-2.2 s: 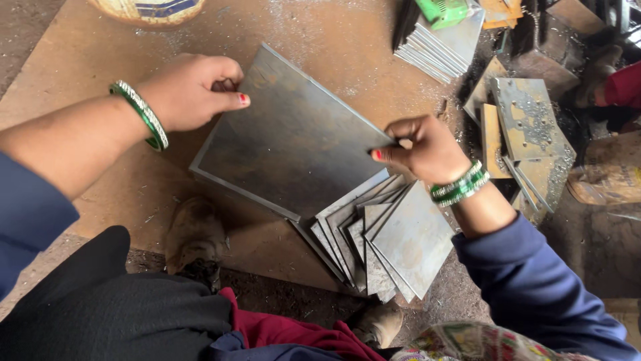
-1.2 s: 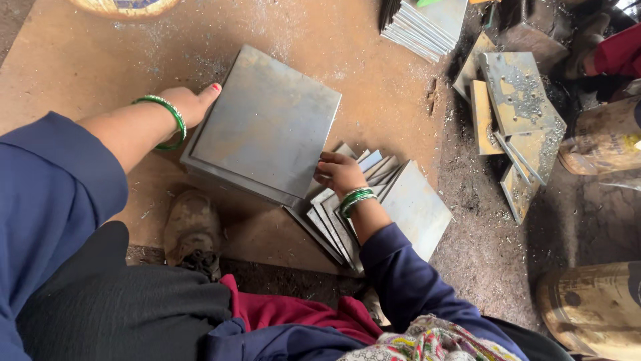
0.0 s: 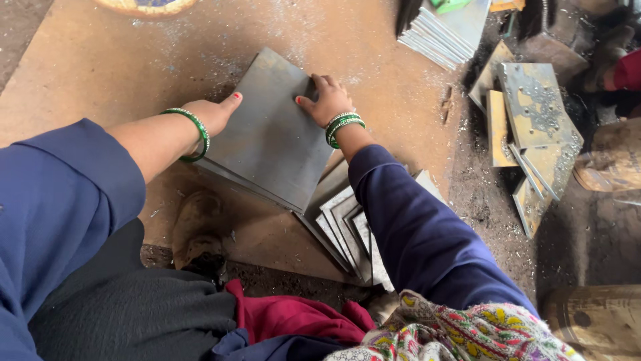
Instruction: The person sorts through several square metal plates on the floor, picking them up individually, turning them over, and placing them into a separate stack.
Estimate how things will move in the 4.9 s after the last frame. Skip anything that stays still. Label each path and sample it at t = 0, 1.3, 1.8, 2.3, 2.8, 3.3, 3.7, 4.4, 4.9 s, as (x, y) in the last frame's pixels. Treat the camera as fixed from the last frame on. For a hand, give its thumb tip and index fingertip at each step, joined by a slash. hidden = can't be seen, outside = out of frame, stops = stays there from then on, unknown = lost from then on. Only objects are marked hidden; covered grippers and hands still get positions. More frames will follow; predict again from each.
square grey metal plate: (268, 128) (290, 131) (290, 131) (290, 131) (290, 131) (290, 131) (290, 131) (283, 126) (285, 129)
left hand: (237, 95)/(215, 117) (241, 190)/(248, 115) (269, 207)/(296, 153) (269, 206)/(295, 153) (263, 202)/(290, 152) (270, 205)/(294, 155) (313, 182)/(311, 141) (335, 122)/(327, 82) (333, 112)/(316, 78)
right hand: (298, 99)/(314, 73) (414, 166)/(414, 149) (466, 261)/(457, 241) (461, 266)/(453, 248) (452, 269)/(442, 252) (448, 262)/(438, 245) (449, 263)/(438, 247) (459, 267)/(450, 251) (461, 267)/(451, 251)

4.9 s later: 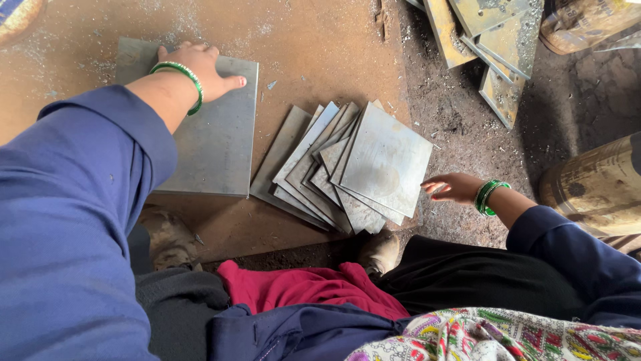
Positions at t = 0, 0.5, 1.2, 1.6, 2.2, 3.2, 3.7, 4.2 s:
square shiny metal plate: (387, 159) (387, 159) (387, 159) (384, 163) (383, 162) (396, 157) (388, 143) (385, 147)
left hand: (241, 82)/(213, 50) (239, 88)/(211, 52) (171, 196)/(168, 150) (166, 197)/(171, 160) (177, 192)/(177, 160) (179, 189)/(176, 165) (179, 183)/(171, 169) (191, 183)/(176, 166)
right hand: (431, 198)/(421, 185) (429, 199)/(418, 187) (419, 189)/(415, 176) (410, 187)/(418, 184) (409, 181)/(408, 187) (436, 155)/(437, 164) (419, 130)/(434, 148) (414, 129)/(419, 136)

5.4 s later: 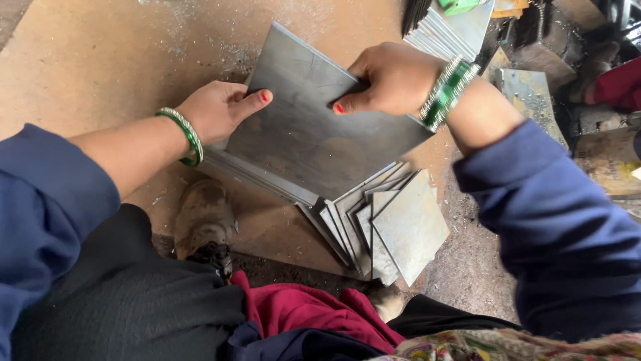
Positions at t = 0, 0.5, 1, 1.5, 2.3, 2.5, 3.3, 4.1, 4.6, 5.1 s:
square shiny metal plate: (319, 115) (316, 106) (282, 126) (287, 121) (289, 106) (288, 111) (286, 107) (287, 108) (299, 113) (299, 113)
left hand: (277, 100)/(241, 119) (273, 52)/(259, 82) (241, 40)/(190, 11) (236, 80)/(218, 100) (257, 56)/(225, 83) (260, 58)/(227, 80) (268, 55)/(231, 77) (271, 58)/(235, 78) (270, 144)/(256, 91) (254, 191)/(253, 142)
right hand: (339, 111)/(355, 95) (341, 55)/(363, 65) (349, 61)/(370, 32) (292, 205)/(297, 160) (275, 186)/(273, 149) (273, 167)/(277, 136) (293, 161)/(330, 150) (286, 172)/(332, 149) (412, 210)/(409, 191) (426, 266)/(420, 257)

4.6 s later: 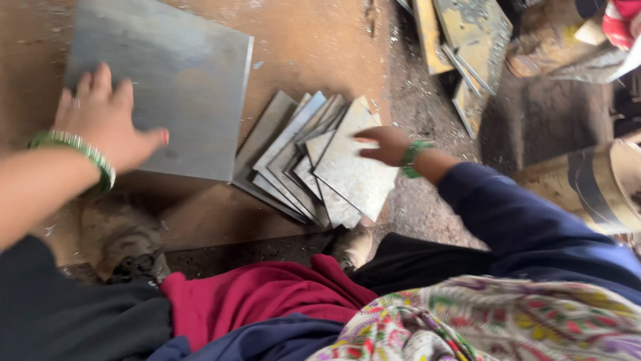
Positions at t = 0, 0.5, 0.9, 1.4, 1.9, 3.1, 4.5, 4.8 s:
square mottled metal plate: (358, 160) (358, 160) (364, 156) (365, 157) (371, 163) (365, 118) (338, 205) (334, 226)
left hand: (164, 135)/(119, 77) (169, 191)/(149, 137) (174, 210)/(139, 145) (178, 229)/(138, 170) (188, 232)/(136, 145) (179, 143)/(154, 117) (262, 174)/(262, 151) (262, 176)/(252, 183)
right hand: (358, 155)/(351, 135) (397, 202)/(390, 194) (385, 191)/(386, 198) (384, 195)/(384, 197) (389, 191)/(388, 204) (395, 108)/(416, 122) (344, 219)/(363, 212) (337, 235)/(352, 227)

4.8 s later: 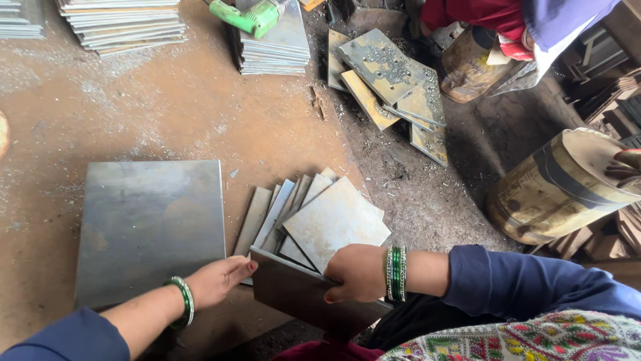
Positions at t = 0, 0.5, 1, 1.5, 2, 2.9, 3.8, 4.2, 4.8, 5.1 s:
square mottled metal plate: (312, 294) (250, 292) (136, 288) (148, 285) (163, 248) (160, 221) (153, 237) (150, 239) stops
left hand: (253, 267)/(248, 276) (197, 248)/(187, 258) (63, 248)/(59, 268) (75, 241)/(99, 235) (56, 220)/(81, 213) (88, 178)/(94, 185) (81, 194)/(74, 223) (81, 189)/(67, 226) (86, 189)/(75, 225) (86, 187)/(73, 224)
right hand: (327, 300)/(340, 288) (312, 275)/(318, 259) (193, 259)/(207, 237) (212, 260)/(194, 227) (274, 247)/(265, 241) (238, 183)/(236, 189) (212, 284)/(230, 238) (209, 289)/(230, 235) (212, 285)/(230, 233) (219, 282)/(230, 233)

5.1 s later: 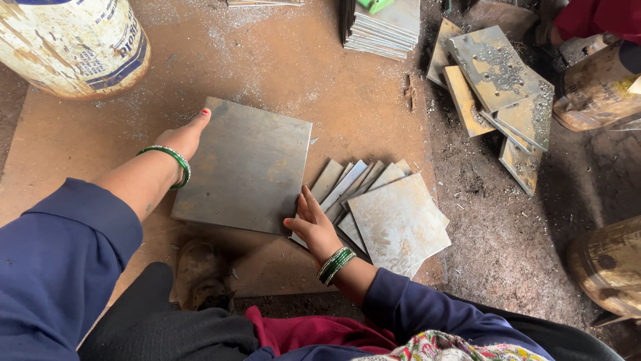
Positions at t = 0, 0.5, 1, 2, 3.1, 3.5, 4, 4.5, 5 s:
square mottled metal plate: (244, 166) (246, 181) stops
square rust-spotted metal plate: (399, 224) (399, 224) (399, 224) (412, 235) (413, 236) (434, 212) (457, 251) (459, 251) (429, 256)
left hand: (206, 110)/(186, 140) (239, 169)/(206, 137) (244, 243)/(259, 210) (223, 252)/(230, 223) (229, 251)/(235, 226) (243, 252)/(248, 220) (335, 249)/(336, 216) (378, 246)/(368, 237) (378, 218)/(365, 216)
right hand: (289, 223)/(305, 185) (311, 231)/(313, 187) (475, 267)/(466, 247) (438, 272)/(432, 254) (445, 232)/(456, 228) (452, 206)/(461, 198) (462, 240)/(464, 229) (458, 237)/(461, 228) (457, 241)/(464, 235)

